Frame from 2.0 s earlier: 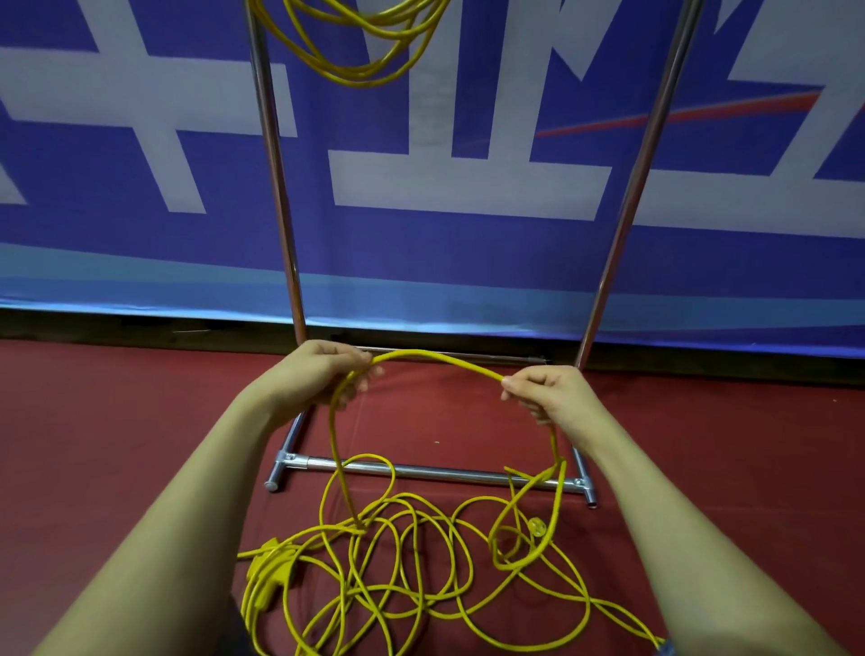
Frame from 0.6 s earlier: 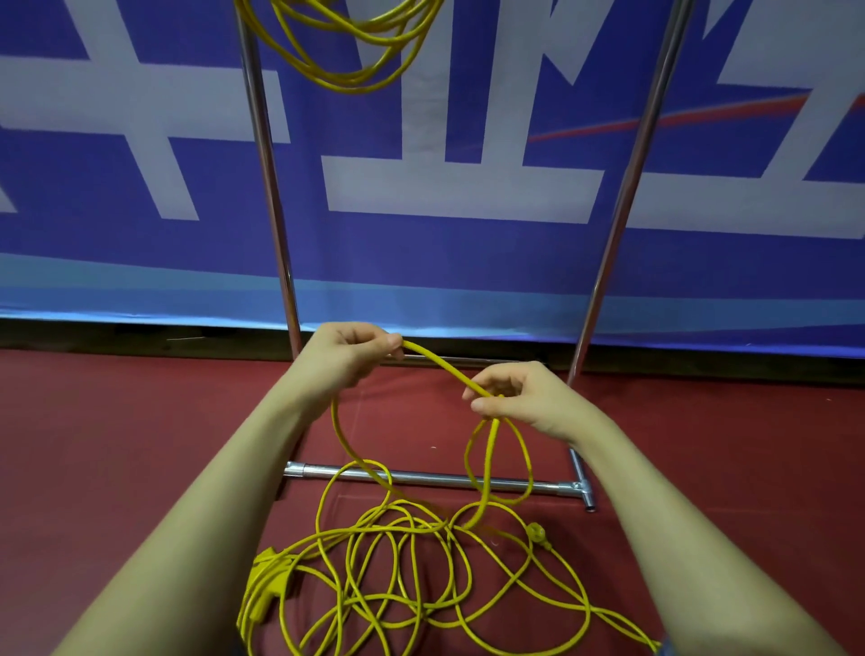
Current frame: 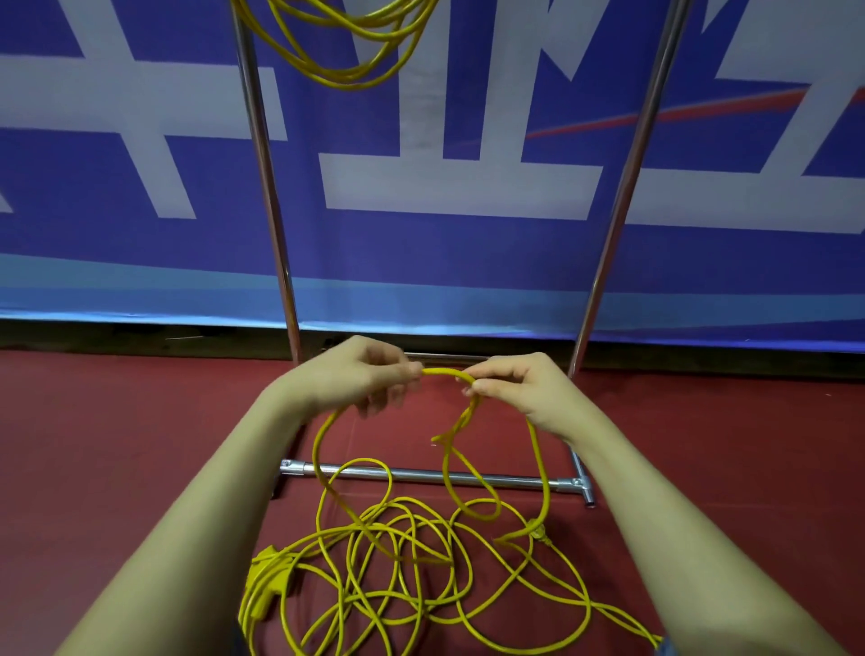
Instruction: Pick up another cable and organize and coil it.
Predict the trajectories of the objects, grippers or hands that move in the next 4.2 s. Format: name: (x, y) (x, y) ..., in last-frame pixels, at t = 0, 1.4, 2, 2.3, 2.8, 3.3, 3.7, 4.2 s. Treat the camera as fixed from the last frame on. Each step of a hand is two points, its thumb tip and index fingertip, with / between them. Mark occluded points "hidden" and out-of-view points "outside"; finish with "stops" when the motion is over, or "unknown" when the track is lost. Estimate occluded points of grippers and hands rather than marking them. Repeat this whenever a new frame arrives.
left hand: (422, 372)/(409, 394) (415, 347)/(416, 373) (417, 341)/(396, 357) (382, 335)/(373, 347) (393, 325)/(379, 342) (388, 324)/(375, 345) (421, 375)/(420, 404) (413, 342)/(414, 369)
right hand: (472, 386)/(458, 379) (465, 380)/(456, 392) (451, 390)/(444, 413) (465, 410)/(457, 399) (497, 393)/(491, 397) (465, 381)/(455, 395) (458, 379)/(454, 402) (465, 393)/(464, 407)

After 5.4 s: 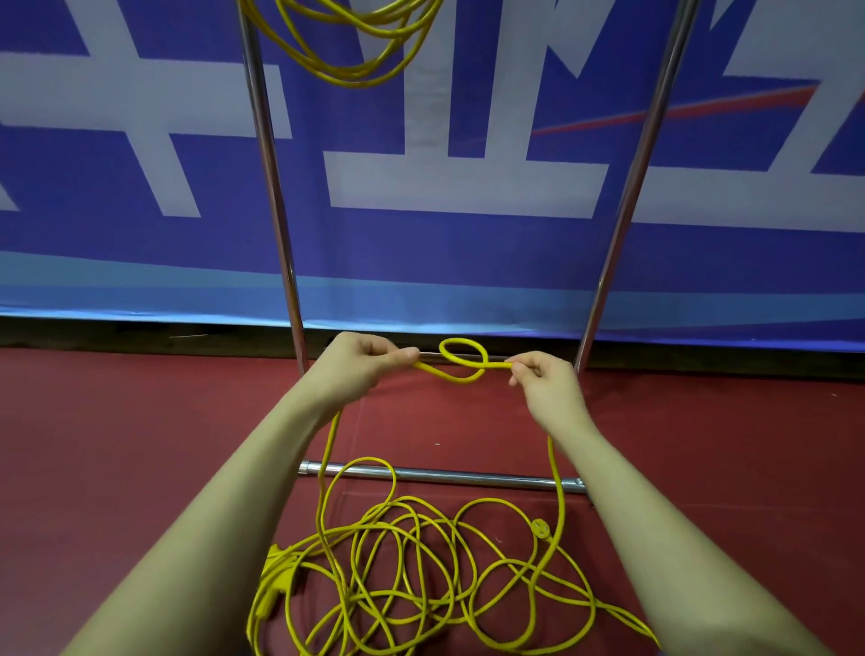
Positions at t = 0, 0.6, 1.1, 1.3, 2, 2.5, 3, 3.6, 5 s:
left hand: (419, 348)/(410, 372) (384, 342)/(380, 369) (360, 315)/(370, 342) (365, 299)/(378, 328) (374, 323)/(372, 351) (428, 377)/(425, 402) (397, 359)/(385, 379) (437, 359)/(436, 384) (382, 357)/(381, 368)
right hand: (518, 362)/(503, 365) (502, 348)/(512, 356) (527, 359)/(523, 362) (514, 367)/(505, 381) (488, 373)/(496, 398) (458, 373)/(465, 401) (488, 402)/(490, 420) (473, 384)/(474, 409) (488, 366)/(483, 386)

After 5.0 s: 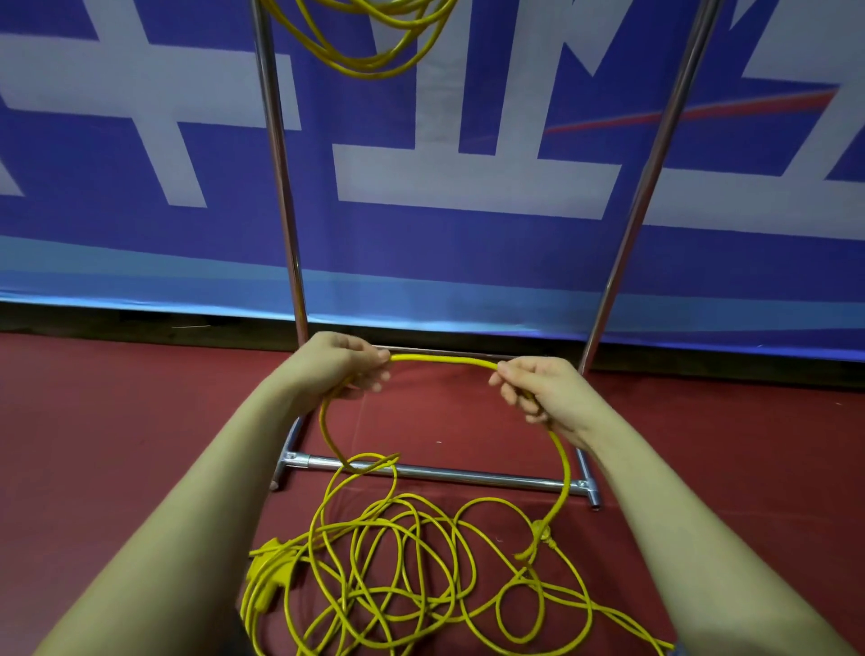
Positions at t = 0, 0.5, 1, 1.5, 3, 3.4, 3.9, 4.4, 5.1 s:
left hand: (390, 354)/(388, 364) (427, 366)/(412, 384) (419, 339)/(416, 354) (430, 345)/(421, 361) (410, 347)/(422, 354) (445, 368)/(448, 380) (441, 377)/(434, 396) (432, 345)/(430, 362) (458, 370)/(457, 394)
right hand: (496, 366)/(491, 386) (481, 364)/(482, 398) (482, 371)/(476, 395) (482, 372)/(481, 403) (521, 341)/(517, 358) (491, 373)/(496, 399) (492, 373)/(498, 396) (479, 387)/(476, 406) (482, 384)/(484, 411)

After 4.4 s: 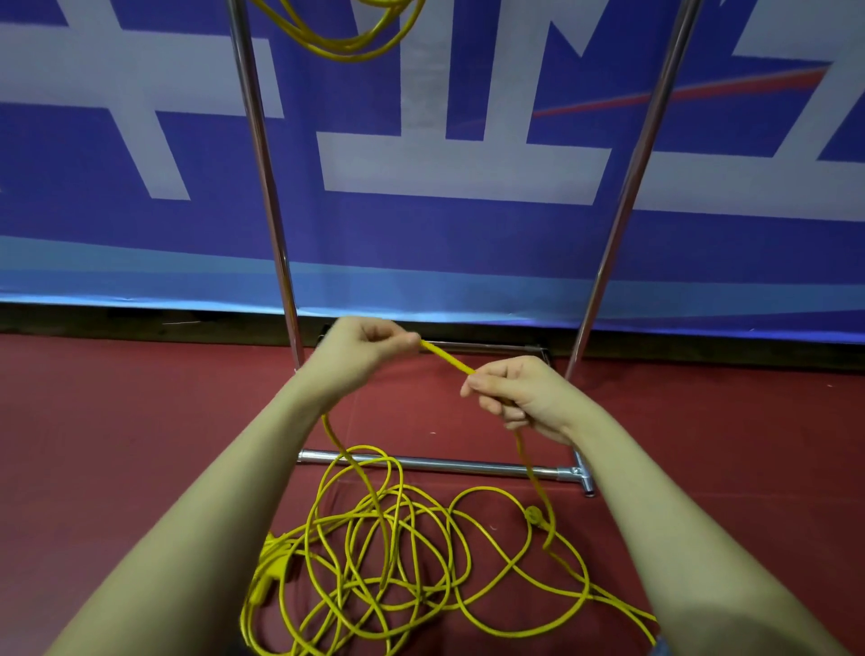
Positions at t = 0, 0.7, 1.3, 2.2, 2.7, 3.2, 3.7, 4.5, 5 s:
left hand: (417, 335)/(416, 352) (444, 360)/(444, 384) (446, 369)/(444, 400) (372, 334)/(367, 353) (439, 353)/(429, 374) (396, 362)/(401, 385) (381, 310)/(383, 343) (369, 311)/(370, 345) (414, 329)/(409, 354)
right hand: (466, 376)/(463, 396) (468, 373)/(471, 400) (465, 372)/(467, 399) (504, 371)/(498, 391) (463, 370)/(466, 396) (493, 361)/(494, 388) (502, 365)/(497, 378) (500, 367)/(495, 379) (470, 372)/(468, 389)

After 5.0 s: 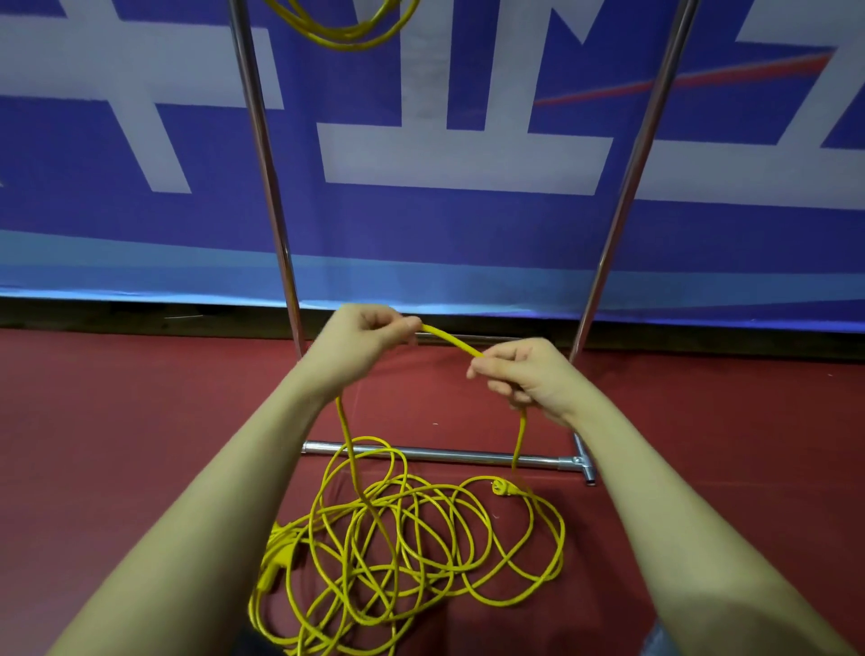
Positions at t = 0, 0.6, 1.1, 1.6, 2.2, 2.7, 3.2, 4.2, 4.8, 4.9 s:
left hand: (417, 318)/(413, 343) (441, 333)/(436, 360) (390, 325)/(387, 353) (448, 339)/(452, 370) (374, 319)/(388, 350) (446, 323)/(452, 348) (401, 313)/(390, 332) (388, 318)/(403, 345) (461, 358)/(449, 388) (458, 344)/(450, 371)
right hand: (472, 361)/(471, 377) (469, 346)/(471, 355) (499, 378)/(497, 384) (474, 347)/(476, 359) (517, 340)/(514, 360) (502, 320)/(505, 352) (501, 369)/(492, 385) (525, 336)/(517, 339) (468, 369)/(474, 374) (473, 359)/(473, 369)

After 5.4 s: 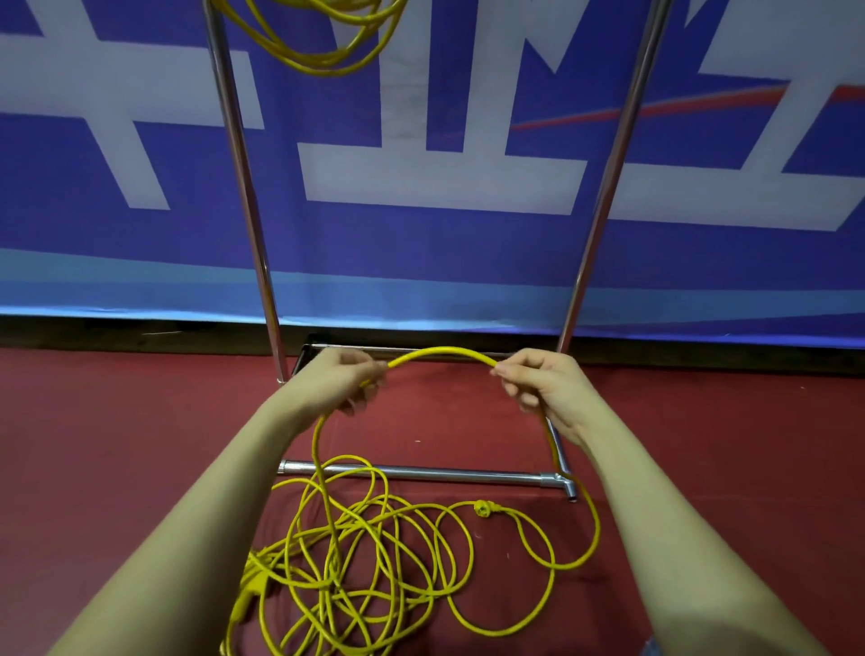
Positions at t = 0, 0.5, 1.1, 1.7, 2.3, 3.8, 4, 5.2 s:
yellow extension cable: (378, 527) (375, 532) (370, 534) (371, 525) (371, 530) (371, 542) (367, 550) (371, 506)
left hand: (389, 362)/(385, 386) (383, 334)/(388, 358) (425, 386)/(430, 411) (340, 334)/(353, 356) (413, 364)/(418, 391) (341, 164)/(349, 198) (348, 245)/(360, 275) (391, 308)/(389, 324)
right hand: (492, 371)/(493, 377) (480, 373)/(473, 387) (446, 382)/(450, 389) (481, 370)/(478, 390) (449, 383)/(453, 402) (509, 306)/(502, 318) (515, 327)/(504, 343) (457, 367)/(455, 386)

